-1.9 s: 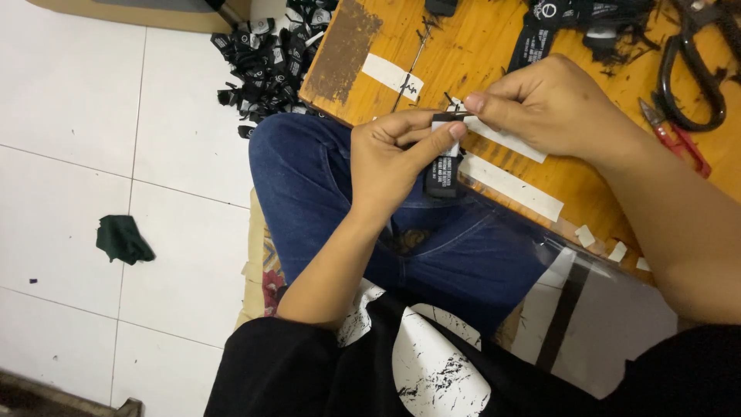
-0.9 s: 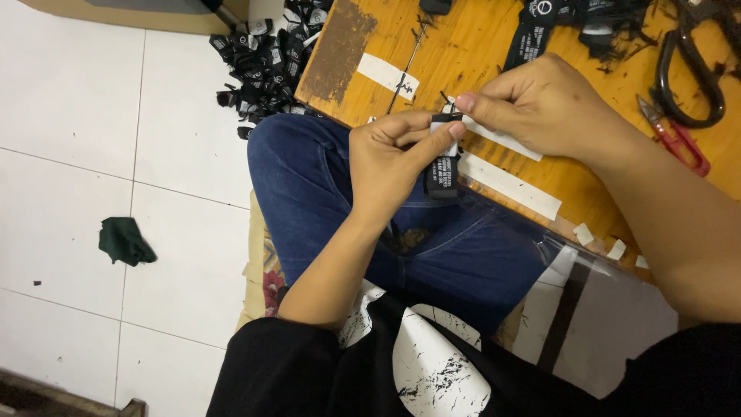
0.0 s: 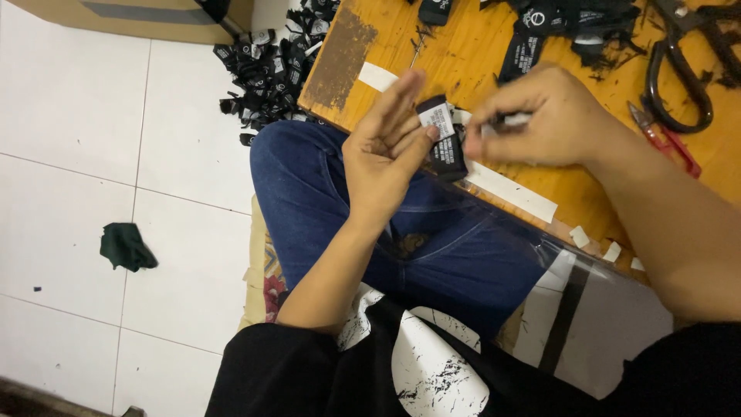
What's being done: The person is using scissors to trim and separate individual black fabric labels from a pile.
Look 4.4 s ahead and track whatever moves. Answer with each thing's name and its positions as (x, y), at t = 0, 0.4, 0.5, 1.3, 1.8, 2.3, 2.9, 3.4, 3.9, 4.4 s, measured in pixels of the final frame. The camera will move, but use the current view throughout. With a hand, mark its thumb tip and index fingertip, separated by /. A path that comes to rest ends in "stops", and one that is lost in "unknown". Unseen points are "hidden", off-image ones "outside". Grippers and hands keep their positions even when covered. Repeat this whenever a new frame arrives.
black thread snips with silver handle: (505, 119) (495, 101) (496, 98) (520, 109) (521, 67) (467, 92) stops
black fabric label with white tag: (442, 138) (456, 145) (456, 144) (457, 128) (440, 119) (431, 119) (429, 120) (438, 124) (442, 124) (445, 127)
left hand: (436, 134)/(409, 77) (447, 136)/(414, 74) (448, 134)/(424, 86) (427, 113)/(442, 105) (456, 109)/(466, 118) (447, 99)/(458, 107) (448, 101)/(458, 114) (453, 102)/(464, 120) (454, 104)/(467, 116) (461, 107)/(474, 118)
right hand: (468, 154)/(469, 144) (451, 124)/(456, 103) (455, 114)/(455, 101) (461, 121)/(469, 114) (486, 74)/(479, 76) (473, 78)/(509, 128) (468, 79)/(514, 127) (468, 80)/(502, 130) (471, 76)/(496, 126) (464, 82)/(467, 130)

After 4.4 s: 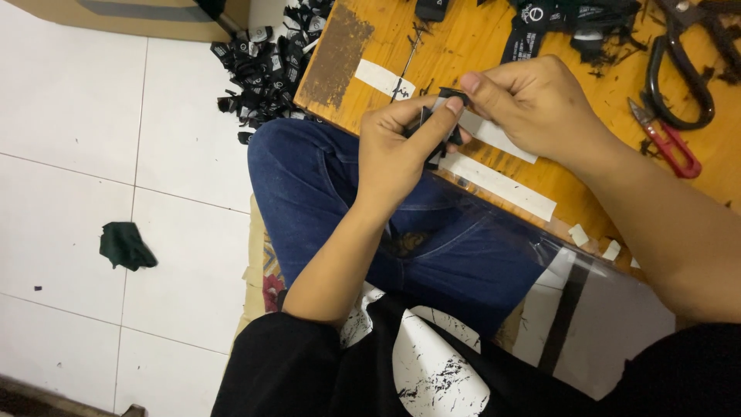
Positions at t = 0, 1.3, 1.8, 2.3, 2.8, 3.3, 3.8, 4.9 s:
left hand: (457, 104)/(470, 115) (458, 104)/(469, 113) (447, 100)/(456, 97) (447, 99)/(456, 97) (445, 98)/(452, 99) (448, 100)/(455, 101) stops
right hand: (461, 78)/(464, 127) (465, 77)/(493, 129) (469, 74)/(499, 127) (463, 76)/(511, 126) (465, 73)/(515, 126) (468, 73)/(507, 127) (462, 77)/(477, 126) (461, 77)/(457, 109)

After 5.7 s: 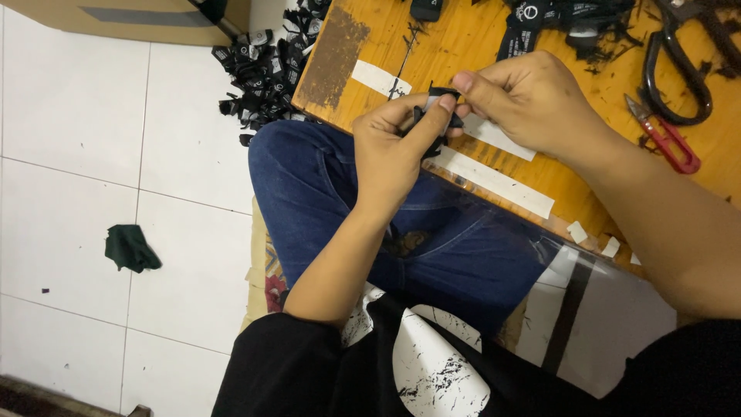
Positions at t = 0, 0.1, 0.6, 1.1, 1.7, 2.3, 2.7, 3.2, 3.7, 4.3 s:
black thread snips with silver handle: (456, 93) (456, 93) (457, 91) (504, 71) (530, 42) (500, 73) (510, 75) (483, 72) (468, 90) (466, 91)
black fabric label with white tag: (434, 119) (434, 119) (437, 119) (437, 115) (448, 108) (455, 104) (452, 122) (438, 114) stops
left hand: (449, 102)/(456, 102) (449, 104)/(458, 101) (451, 104)/(457, 98) (444, 98)/(451, 86) (447, 106)/(438, 71) (448, 121)/(435, 67) (463, 111)/(469, 95) (447, 106)/(445, 89) stops
right hand: (453, 78)/(454, 109) (454, 79)/(454, 106) (455, 75)/(457, 113) (457, 100)/(460, 76) (492, 46)/(483, 47) (460, 91)/(463, 91) (461, 98)/(465, 91) (494, 48)/(491, 110) (469, 71)/(501, 126) (465, 72)/(506, 127)

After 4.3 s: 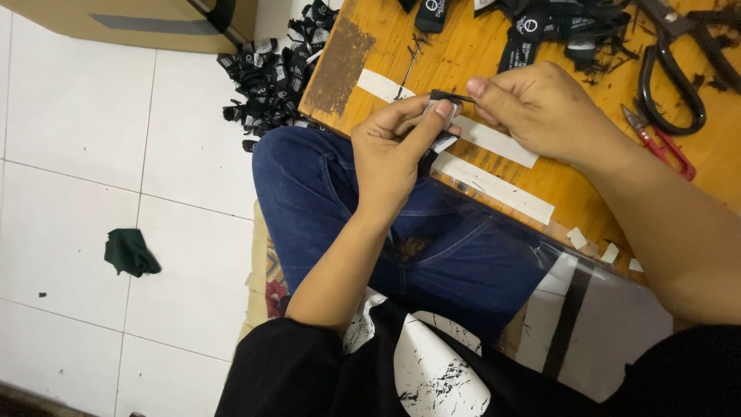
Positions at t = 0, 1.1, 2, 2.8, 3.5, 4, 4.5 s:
black thread snips with silver handle: (468, 100) (466, 101) (464, 102) (465, 105) (470, 103) (512, 77) (529, 116)
black fabric label with white tag: (439, 125) (441, 126) (442, 128) (446, 130) (445, 129) (452, 134) (444, 123)
left hand: (446, 113)/(446, 100) (446, 113)/(446, 100) (450, 115)/(450, 102) (453, 119)/(453, 104) (455, 117)/(455, 102) (443, 104)/(452, 85) (437, 108)/(420, 67)
right hand: (467, 82)/(506, 134) (465, 85)/(509, 135) (464, 85)/(508, 135) (460, 88)/(504, 137) (465, 83)/(494, 135) (465, 95)/(472, 99) (461, 123)/(474, 117)

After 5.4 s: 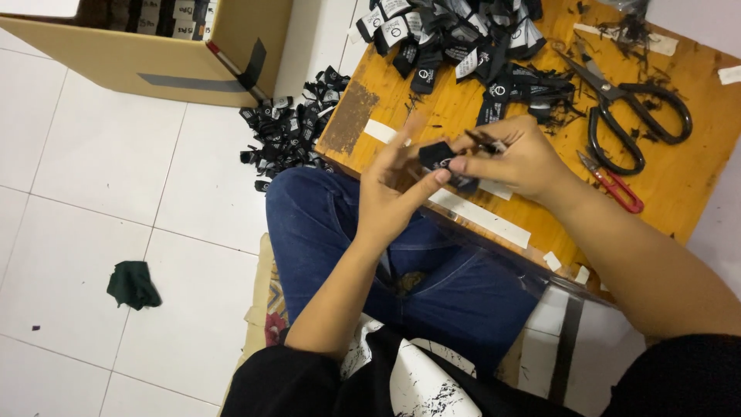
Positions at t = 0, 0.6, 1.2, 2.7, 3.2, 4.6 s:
black thread snips with silver handle: (487, 142) (527, 153) (524, 276) (652, 248) outside (667, 320)
black fabric label with white tag: (448, 166) (476, 167) (484, 253) hidden hidden hidden
left hand: (459, 177)/(421, 111) (428, 234)/(421, 244) (436, 248)/(448, 251) (411, 199)/(397, 218) (431, 236)/(435, 223) (430, 206)/(429, 225)
right hand: (446, 168)/(447, 154) (476, 159)/(484, 145) (488, 270)/(495, 254) (653, 236)/(642, 265) (735, 288)/(685, 306) (636, 282)/(636, 322)

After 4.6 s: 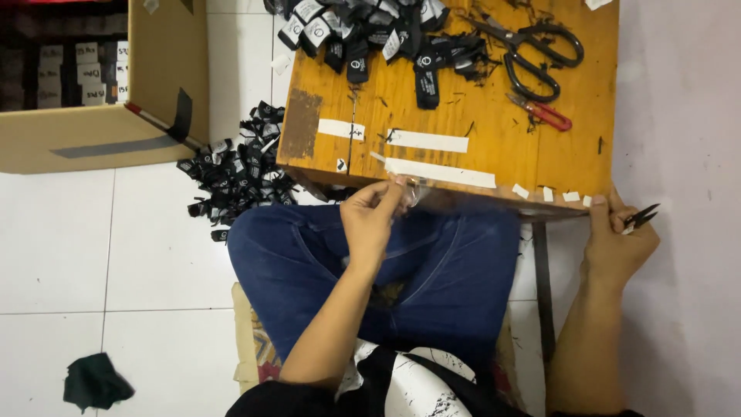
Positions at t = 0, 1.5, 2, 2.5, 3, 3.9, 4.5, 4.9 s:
black thread snips with silver handle: (638, 219) (624, 216) (596, 133) (465, 76) outside (537, 17) (523, 28) (516, 45)
black fabric label with round logo: (426, 81) (426, 81) (426, 81) (440, 90) (460, 20) (466, 51) (459, 34) (447, 41)
small yellow wooden table: (452, 88) (458, 86) (461, 70) stops
left hand: (402, 179)/(407, 197) (396, 182)/(400, 144) (374, 122)/(375, 120) outside outside (483, 24)/(501, 16) (472, 17)/outside (450, 11)/outside
right hand: (600, 197)/(615, 231) (581, 194)/(599, 226) (555, 117)/(567, 118) (442, 95)/(456, 85) (465, 7)/(520, 22) (470, 18)/(510, 42) (476, 6)/(516, 44) (473, 18)/(510, 58)

